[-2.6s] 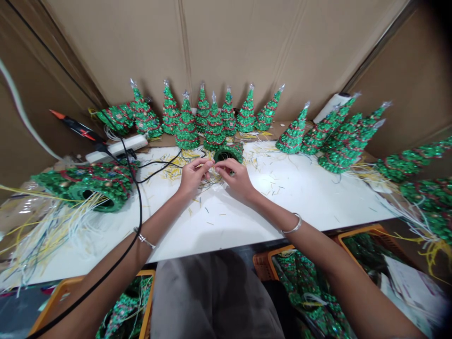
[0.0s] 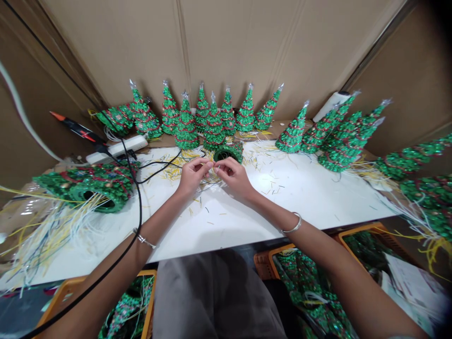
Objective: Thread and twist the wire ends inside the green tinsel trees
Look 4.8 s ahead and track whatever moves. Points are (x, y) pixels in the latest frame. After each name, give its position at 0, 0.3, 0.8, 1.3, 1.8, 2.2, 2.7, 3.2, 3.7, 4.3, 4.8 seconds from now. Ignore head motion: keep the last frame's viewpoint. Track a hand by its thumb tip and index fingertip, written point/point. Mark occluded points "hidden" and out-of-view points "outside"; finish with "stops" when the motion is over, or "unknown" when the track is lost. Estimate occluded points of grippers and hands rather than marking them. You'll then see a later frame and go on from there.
left hand: (215, 163)/(213, 164) (217, 167)/(216, 168) (203, 155)/(203, 157) (199, 153)/(200, 154) (204, 154)/(203, 156) (203, 154)/(202, 154) (211, 158)/(209, 159) (211, 158)/(209, 159) (211, 159)/(209, 159) (207, 155)/(206, 157) (205, 155)/(203, 156)
right hand: (215, 169)/(213, 167) (214, 173)/(213, 177) (213, 175)/(212, 179) (218, 177)/(210, 174) (208, 181)/(203, 179) (209, 172)/(207, 174) (214, 165)/(212, 162) (214, 166)/(210, 162) (215, 166)/(209, 165) (210, 175)/(208, 177) (220, 167)/(216, 168)

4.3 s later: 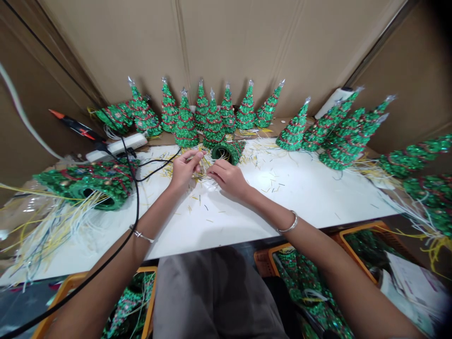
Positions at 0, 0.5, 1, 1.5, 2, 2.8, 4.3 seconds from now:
bunch of thin yellow and white wires: (206, 164) (207, 165) (208, 166) (209, 166) (210, 167) (212, 170) (213, 153)
left hand: (206, 153)/(205, 154) (203, 152)/(202, 153) (202, 151)/(201, 153) (208, 155)/(207, 156) (209, 156)/(209, 158) (214, 160)/(213, 161) (218, 138)/(217, 140)
right hand: (208, 173)/(207, 175) (219, 165)/(215, 166) (222, 160)/(220, 161) (217, 160)/(213, 158) (216, 162)/(212, 162) (213, 165)/(214, 174) (214, 176)/(210, 174)

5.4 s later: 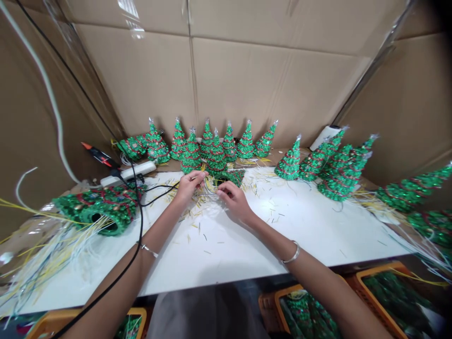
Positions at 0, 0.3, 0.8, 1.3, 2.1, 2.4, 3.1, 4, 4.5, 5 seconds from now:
bunch of thin yellow and white wires: (210, 185) (212, 184) (215, 186) (217, 188) (217, 188) (217, 188) (218, 188) (212, 187) (218, 189) (217, 190)
left hand: (207, 174)/(208, 175) (211, 176)/(212, 178) (215, 178)/(216, 179) (220, 182)/(218, 185) (220, 182)/(217, 185) (220, 181)/(218, 184) (221, 182)/(220, 184) (211, 179)/(212, 180) (219, 185)/(218, 186) (220, 184)/(218, 185)

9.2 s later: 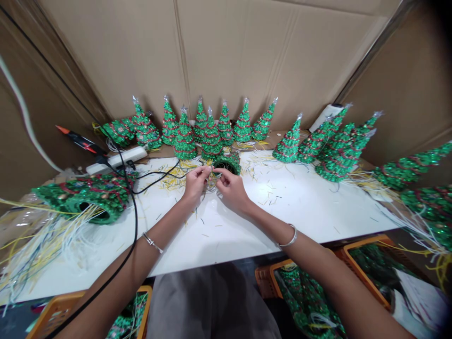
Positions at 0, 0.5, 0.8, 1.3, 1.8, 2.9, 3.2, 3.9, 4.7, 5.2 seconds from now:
bunch of thin yellow and white wires: (213, 176) (214, 177) (214, 177) (212, 176) (212, 177) (212, 173) (210, 170) stops
left hand: (213, 167)/(213, 168) (216, 170)/(214, 172) (215, 173)/(214, 175) (213, 172)/(214, 174) (215, 171)/(213, 176) (212, 167)/(212, 169) (207, 160)/(207, 161) (205, 158)/(205, 158) (206, 159)/(207, 159) (210, 162)/(210, 162)
right hand: (218, 180)/(211, 173) (220, 182)/(212, 175) (220, 183)/(212, 178) (218, 179)/(213, 179) (213, 175)/(210, 181) (217, 170)/(216, 172) (217, 189)/(214, 193) (218, 181)/(214, 177) (216, 179)/(217, 177) (215, 178)/(218, 178)

